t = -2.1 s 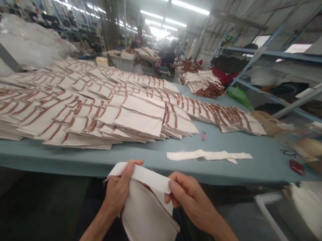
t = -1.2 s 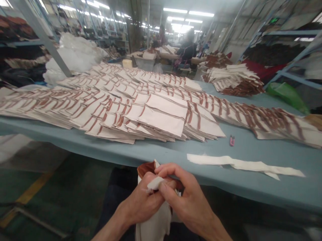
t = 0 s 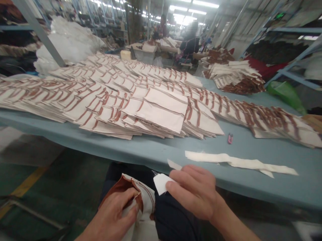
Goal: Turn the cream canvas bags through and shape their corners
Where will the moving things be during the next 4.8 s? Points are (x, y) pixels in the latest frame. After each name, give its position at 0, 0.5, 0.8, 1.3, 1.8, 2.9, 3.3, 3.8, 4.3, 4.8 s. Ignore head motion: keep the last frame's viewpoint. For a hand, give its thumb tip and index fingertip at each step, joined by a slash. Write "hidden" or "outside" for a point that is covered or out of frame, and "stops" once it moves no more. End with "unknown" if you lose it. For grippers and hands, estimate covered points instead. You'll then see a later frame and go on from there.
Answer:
cream canvas bag with brown lining: (137, 209) (140, 217) (145, 220) (147, 215) (146, 214) (143, 206) (142, 207) (143, 207) (142, 210) (141, 211)
white fabric strip: (164, 182) (166, 190) (161, 204) (154, 191) (151, 188) (145, 185) (146, 186) (147, 186) (146, 188) (148, 199)
left hand: (142, 202)/(142, 211) (142, 191)/(143, 203) (145, 178)/(140, 192) (147, 170)/(143, 191) (144, 169)/(141, 189) (138, 166)/(140, 184) (143, 177)/(146, 181) (144, 177)/(145, 181) (143, 183)/(143, 189) (142, 190)/(149, 196)
right hand: (172, 183)/(166, 190) (168, 180)/(171, 189) (159, 191)/(165, 202) (158, 182)/(163, 197) (155, 178)/(158, 191) (150, 172)/(152, 183) (150, 172)/(151, 182) (149, 173)/(151, 183) (148, 178)/(152, 189) (151, 180)/(149, 183)

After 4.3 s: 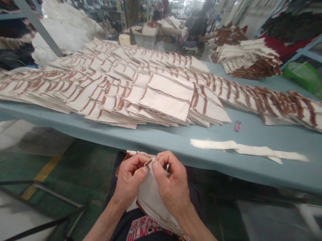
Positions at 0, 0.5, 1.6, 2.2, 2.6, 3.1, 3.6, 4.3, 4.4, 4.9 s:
cream canvas bag with brown lining: (151, 191) (150, 191) (145, 197) (143, 202) (144, 204) (149, 204) (157, 207) (158, 193) (158, 193) (155, 196)
white fabric strip: (153, 171) (156, 181) (156, 197) (153, 197) (151, 197) (152, 204) (159, 207) (167, 210) (167, 211) (162, 209)
left hand: (150, 167)/(150, 172) (149, 173)/(156, 178) (141, 179)/(148, 184) (141, 178)/(153, 178) (138, 178)/(155, 176) (141, 190)/(155, 188) (144, 190)/(159, 185) (164, 194)/(153, 209) (164, 195)/(155, 209) (165, 193)/(151, 202)
right hand: (155, 162)/(159, 172) (158, 164)/(156, 167) (158, 177)/(164, 180) (156, 180)/(161, 184) (156, 180)/(160, 184) (154, 191)/(155, 192) (158, 191)/(167, 195) (168, 193)/(174, 201) (168, 194)/(173, 201) (165, 190)/(170, 202)

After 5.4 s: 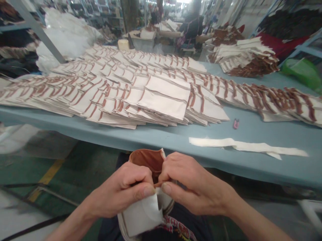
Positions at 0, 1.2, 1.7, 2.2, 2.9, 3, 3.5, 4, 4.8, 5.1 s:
cream canvas bag with brown lining: (145, 197) (143, 203) (138, 202) (139, 200) (140, 199) (140, 199) (142, 202) (148, 200) (149, 191) (147, 192)
white fabric strip: (151, 206) (146, 209) (143, 197) (146, 193) (148, 192) (148, 193) (148, 203) (153, 206) (156, 211) (160, 198)
left hand: (156, 190)/(139, 200) (151, 194)/(135, 201) (145, 179)/(138, 187) (149, 174)/(142, 183) (150, 175)/(143, 185) (151, 177)/(143, 186) (151, 186)/(139, 196) (157, 197)/(141, 203) (158, 203)/(139, 205) (160, 202)/(140, 197)
right hand: (163, 184)/(165, 195) (157, 190)/(162, 197) (150, 177)/(152, 184) (155, 171)/(156, 184) (158, 173)/(155, 181) (158, 170)/(154, 179) (145, 190)/(160, 190) (162, 197)/(167, 198) (153, 194)/(168, 203) (157, 186)/(166, 194)

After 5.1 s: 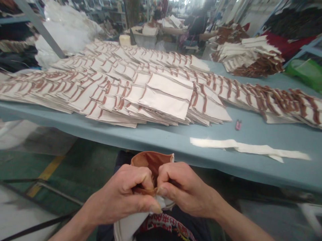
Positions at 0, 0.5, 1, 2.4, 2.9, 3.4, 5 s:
cream canvas bag with brown lining: (147, 195) (141, 205) (138, 210) (156, 206) (169, 197) (164, 181) (150, 173)
white fabric strip: (160, 203) (155, 210) (150, 210) (117, 210) (150, 191) (172, 174) (166, 194)
left hand: (161, 208)/(139, 199) (151, 191)/(145, 205) (153, 184)/(133, 198) (166, 233)/outside (156, 165)/(141, 171) (185, 153)/(161, 151) (153, 162)/(148, 168)
right hand: (158, 191)/(167, 197) (156, 193)/(163, 201) (155, 185)/(162, 195) (188, 182)/(184, 189) (199, 155)/(199, 160) (191, 140)/(188, 141) (166, 179)/(175, 194)

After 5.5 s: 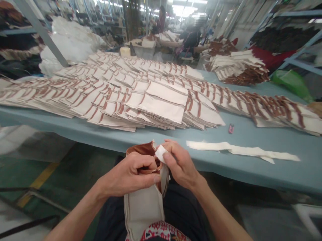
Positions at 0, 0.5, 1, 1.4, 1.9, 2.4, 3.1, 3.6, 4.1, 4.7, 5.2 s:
cream canvas bag with brown lining: (145, 193) (135, 200) (136, 194) (147, 193) (156, 197) (177, 197) (174, 195) (165, 199) (160, 199) (161, 201) (168, 200)
white fabric strip: (162, 155) (152, 155) (155, 156) (161, 158) (179, 150) (184, 154) (176, 150) (188, 163) (160, 155) (171, 180) (169, 172)
left hand: (160, 177)/(145, 181) (151, 180)/(144, 187) (147, 166)/(127, 179) (142, 187)/(127, 195) (131, 178)/(130, 189) unknown
right hand: (164, 154)/(161, 160) (157, 154)/(156, 162) (156, 157)/(160, 165) (162, 155)/(166, 165) (186, 144)/(181, 158) (190, 149)/(190, 167) (176, 146)/(179, 158) (188, 142)/(185, 133) (161, 186)/(151, 169) (158, 184)/(162, 191) (160, 185)/(163, 187)

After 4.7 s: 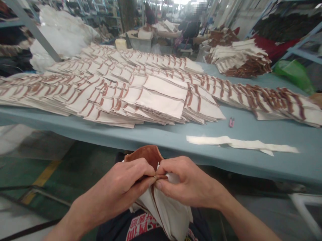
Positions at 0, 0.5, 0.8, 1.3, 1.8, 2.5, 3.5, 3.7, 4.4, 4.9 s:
cream canvas bag with brown lining: (161, 197) (167, 197) (168, 196) (158, 189) (155, 188) (155, 191) (151, 160) (153, 158) (156, 177) (148, 167)
white fabric strip: (170, 177) (169, 168) (166, 160) (170, 174) (163, 170) (187, 165) (173, 145) (171, 147) (157, 163) (161, 156)
left hand: (150, 176)/(151, 184) (150, 184)/(161, 179) (150, 179)/(162, 174) (151, 173)/(157, 182) (158, 189)/(143, 198) (164, 218)/outside (141, 155)/(146, 163) (150, 159)/(154, 166) (153, 172)/(155, 182) (156, 163)/(153, 175)
right hand: (158, 181)/(162, 188) (159, 182)/(163, 183) (160, 171)/(167, 179) (167, 178)/(166, 187) (162, 186)/(165, 196) (183, 143)/(180, 153) (169, 154)/(170, 162) (168, 158)/(169, 167) (159, 170)/(165, 176) (158, 163)/(164, 172)

